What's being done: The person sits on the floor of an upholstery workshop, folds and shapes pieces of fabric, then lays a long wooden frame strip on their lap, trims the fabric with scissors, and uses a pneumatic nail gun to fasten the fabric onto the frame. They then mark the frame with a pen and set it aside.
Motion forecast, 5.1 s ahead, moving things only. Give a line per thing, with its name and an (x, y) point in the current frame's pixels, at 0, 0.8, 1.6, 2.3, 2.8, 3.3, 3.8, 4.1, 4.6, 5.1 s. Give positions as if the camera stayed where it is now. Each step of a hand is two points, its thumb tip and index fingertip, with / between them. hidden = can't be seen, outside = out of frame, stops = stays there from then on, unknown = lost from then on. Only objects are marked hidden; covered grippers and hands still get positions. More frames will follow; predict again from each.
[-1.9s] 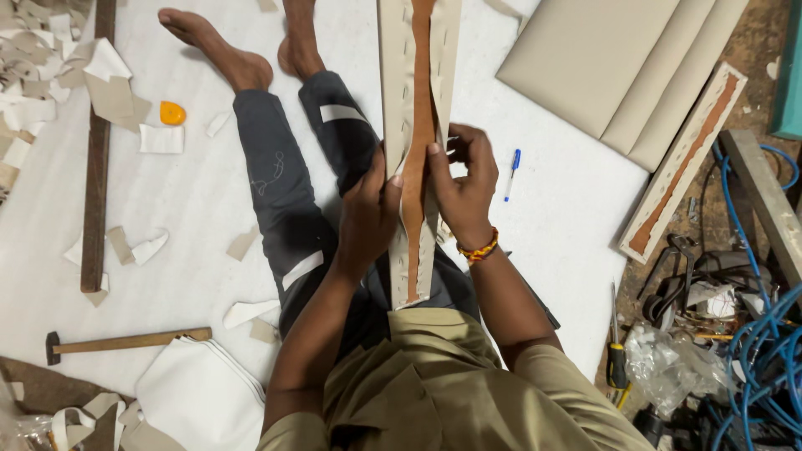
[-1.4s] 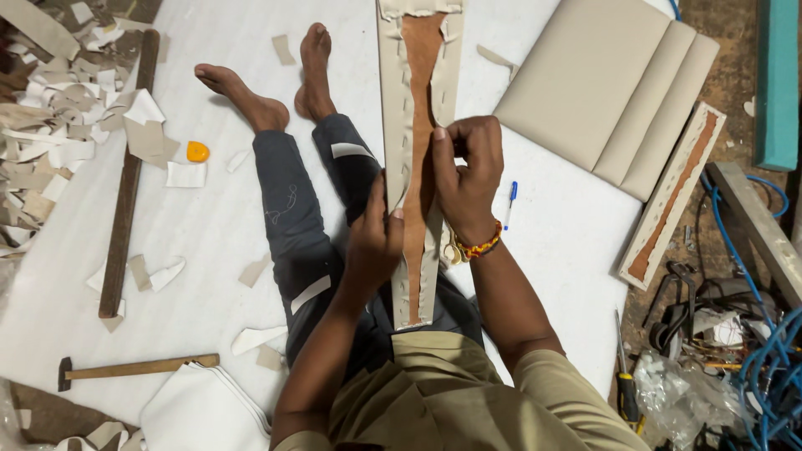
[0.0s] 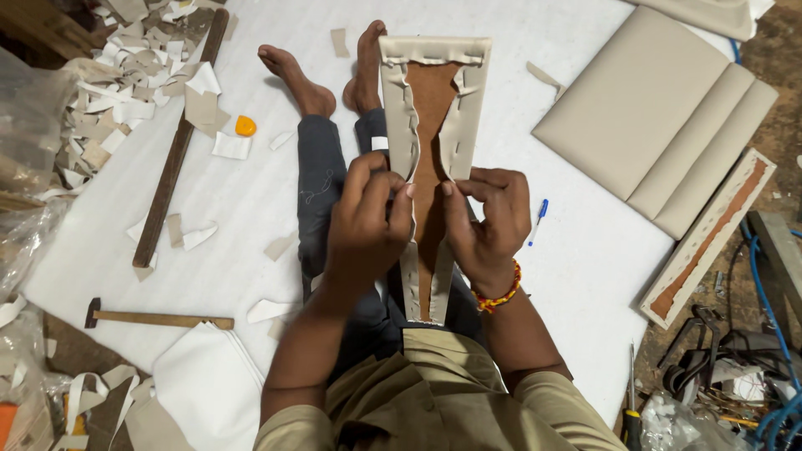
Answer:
beige fabric-wrapped wooden strip: (430, 175) (430, 203) (395, 219) (383, 223) (382, 223) (378, 213) (377, 221) (380, 209) (392, 164) (415, 163)
left hand: (409, 186)/(399, 184) (442, 242)/(386, 200) (376, 219)/(352, 186) (418, 270)/(368, 230) (414, 272)/(380, 228) (417, 267)/(388, 229) (415, 270)/(386, 235) (415, 281)/(390, 244) (436, 295)/(418, 263) (440, 309)/(430, 279)
right hand: (449, 180)/(462, 183) (450, 224)/(467, 207) (419, 297)/(431, 278) (431, 269)/(431, 256) (423, 286)/(439, 254) (424, 316)/(439, 281) (432, 311)/(428, 308) (430, 298)/(433, 282) (357, 78)/(395, 56) (407, 91)/(427, 84)

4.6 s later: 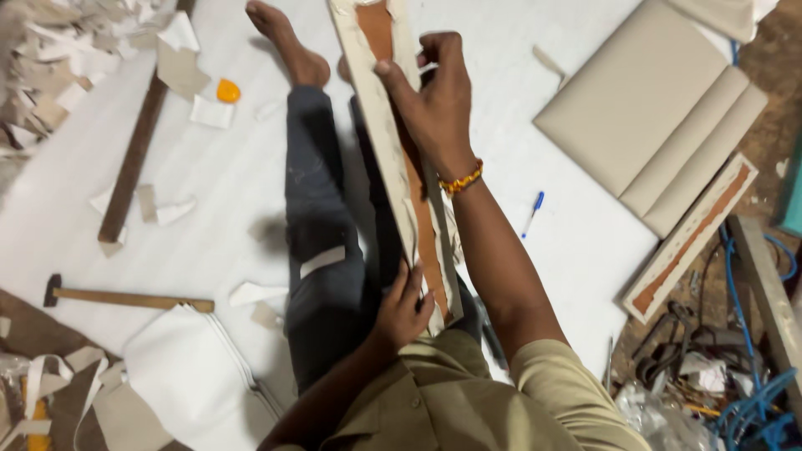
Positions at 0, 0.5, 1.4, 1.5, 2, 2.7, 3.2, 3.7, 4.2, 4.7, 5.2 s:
beige fabric-wrapped wooden strip: (405, 157) (432, 158) (428, 176) (423, 180) (390, 219) (370, 224) (359, 224) (359, 200) (367, 198) (334, 186) (346, 200)
left hand: (437, 290)/(422, 259) (439, 304)/(434, 274) (437, 305)/(434, 280) (436, 305)/(432, 280) (373, 234)/(379, 216) (364, 250)/(352, 226) (342, 249)/(335, 239) (370, 231)/(345, 203) (361, 211)/(346, 185) (319, 183)/(299, 154) (309, 192)/(294, 153)
right hand: (377, 62)/(420, 41) (440, 86)/(461, 79) (474, 100)/(473, 108) (464, 100)/(470, 114) (410, 154)/(422, 161) (389, 166)/(403, 176) (369, 176)/(381, 180) (369, 142)/(378, 146) (390, 140)/(396, 138) (390, 309)/(423, 262) (423, 293)/(446, 260)

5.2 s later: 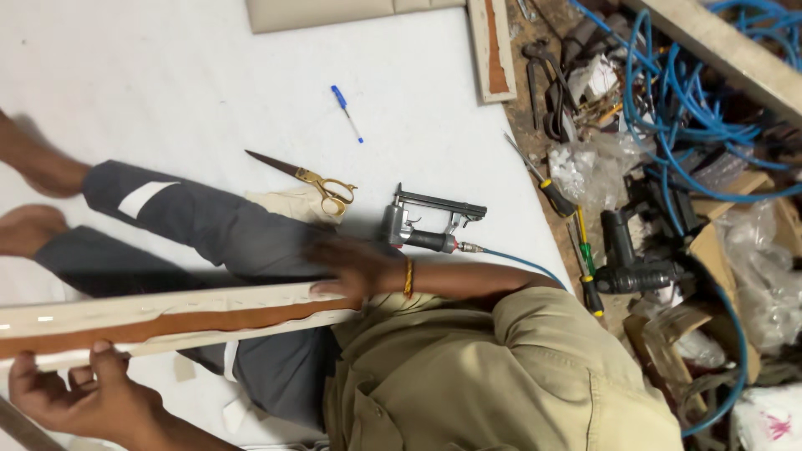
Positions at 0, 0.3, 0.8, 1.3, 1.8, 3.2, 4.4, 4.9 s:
beige fabric-wrapped wooden strip: (138, 331) (146, 322) (141, 302) (152, 290) (149, 301) (238, 279) (206, 316) (206, 316)
beige fabric-wrapped wooden strip: (491, 38) (491, 38) outside outside outside (374, 17) (149, 132) (174, 126)
left hand: (111, 354)/(33, 359) (110, 342)/(36, 349) (116, 324)/(48, 331) (124, 314)/(60, 319) (124, 317)/(60, 325) (179, 273)/(136, 276) (23, 211)/(4, 212) (73, 196)/(43, 198)
right hand: (312, 297)/(297, 253) (440, 95)/(463, 78) (465, 74)/(518, 34) (461, 75)/(518, 35) (461, 84)/(518, 42) (389, 110)/(393, 82) (297, 217)/(272, 176) (310, 215)/(289, 179)

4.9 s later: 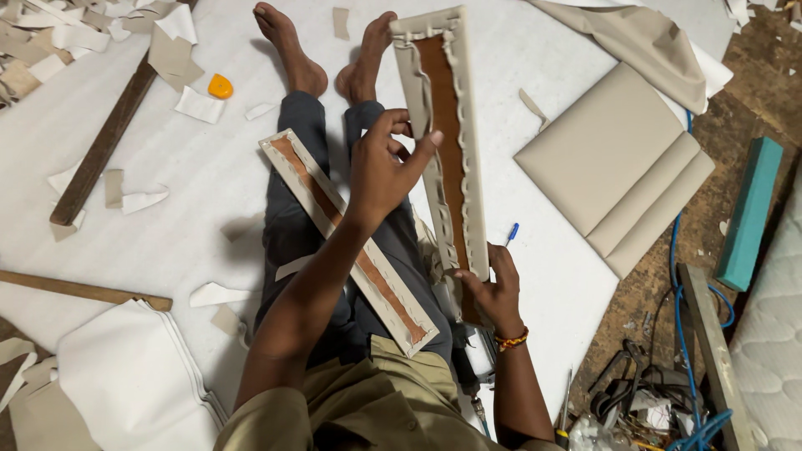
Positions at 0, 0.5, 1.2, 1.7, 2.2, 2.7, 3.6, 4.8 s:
beige fabric-wrapped wooden strip: (352, 244) (352, 244) (338, 230) (339, 240) (341, 253) (340, 220) (340, 220) (338, 209)
beige fabric-wrapped wooden strip: (446, 150) (466, 161) (588, 316) (590, 319) (592, 310) stops
blue ballpoint pen: (510, 238) (510, 238) (510, 238) (510, 238) (510, 238) (507, 235) (393, 226) (374, 218)
blue pen cap: (513, 232) (513, 232) (513, 232) (513, 232) (513, 232) (508, 226) (247, 197) hidden
left hand: (434, 138)/(415, 119) (440, 156)/(417, 106) (341, 216)/(287, 176) (326, 232)/(301, 187) (329, 232)/(310, 186) (323, 215)/(295, 182) (229, 179)/(235, 169) (331, 226)/(314, 189)
right hand: (455, 273)/(476, 245) (463, 271)/(479, 249) (545, 313)/(542, 318) (549, 317)/(580, 318) (436, 292)/(438, 286) (497, 218)/(505, 224) (384, 224)/(382, 217) (346, 208)/(345, 206)

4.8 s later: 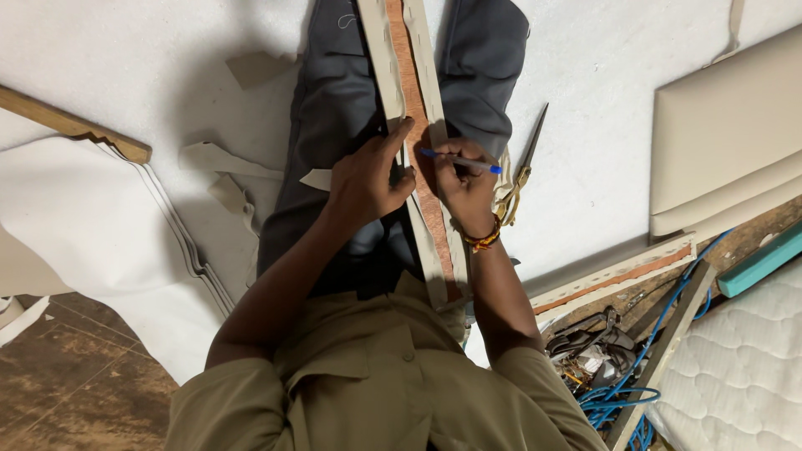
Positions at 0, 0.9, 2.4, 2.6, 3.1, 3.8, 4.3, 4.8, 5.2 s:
beige fabric-wrapped wooden strip: (416, 125) (417, 126) (414, 128) (414, 134) (415, 129) (415, 129) (415, 129) (402, 129) (556, 168)
blue ballpoint pen: (461, 160) (461, 160) (473, 162) (500, 180) (450, 234) (442, 238) (578, 207) (544, 209) (544, 209)
blue pen cap: hidden hidden hidden (367, 156) (388, 179) (408, 201) (590, 187) (556, 197) (556, 197)
left hand: (412, 174)/(409, 116) (413, 174)/(411, 117) (412, 177)/(405, 119) (389, 160)/(382, 118) (387, 163)/(392, 154) (421, 205)/(431, 202) (393, 188)/(390, 174) (416, 228)/(408, 196) (491, 278)/(505, 249)
right hand: (439, 151)/(438, 146) (442, 156)/(439, 150) (454, 156)/(452, 152) (489, 179)/(491, 169) (450, 240)/(450, 230) (441, 242)/(448, 237) (576, 214)/(599, 200) (493, 238)/(520, 218) (480, 291)/(534, 267)

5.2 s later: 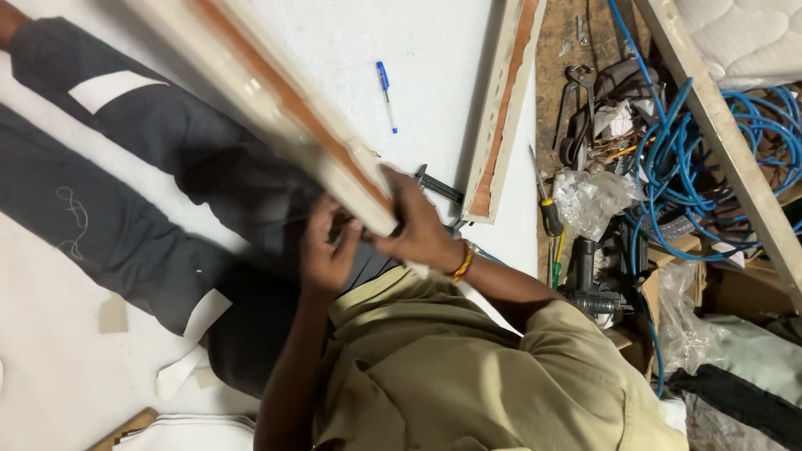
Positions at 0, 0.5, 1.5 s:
beige fabric-wrapped wooden strip: (282, 100) (594, 24) outside
beige fabric-wrapped wooden strip: (505, 100) (505, 100) (525, 54)
left hand: (357, 226)/(339, 195) (308, 243)/(305, 227) (311, 226)/(306, 208)
right hand: (373, 238)/(388, 167) (539, 125)/(586, 105) (468, 183)/(520, 153)

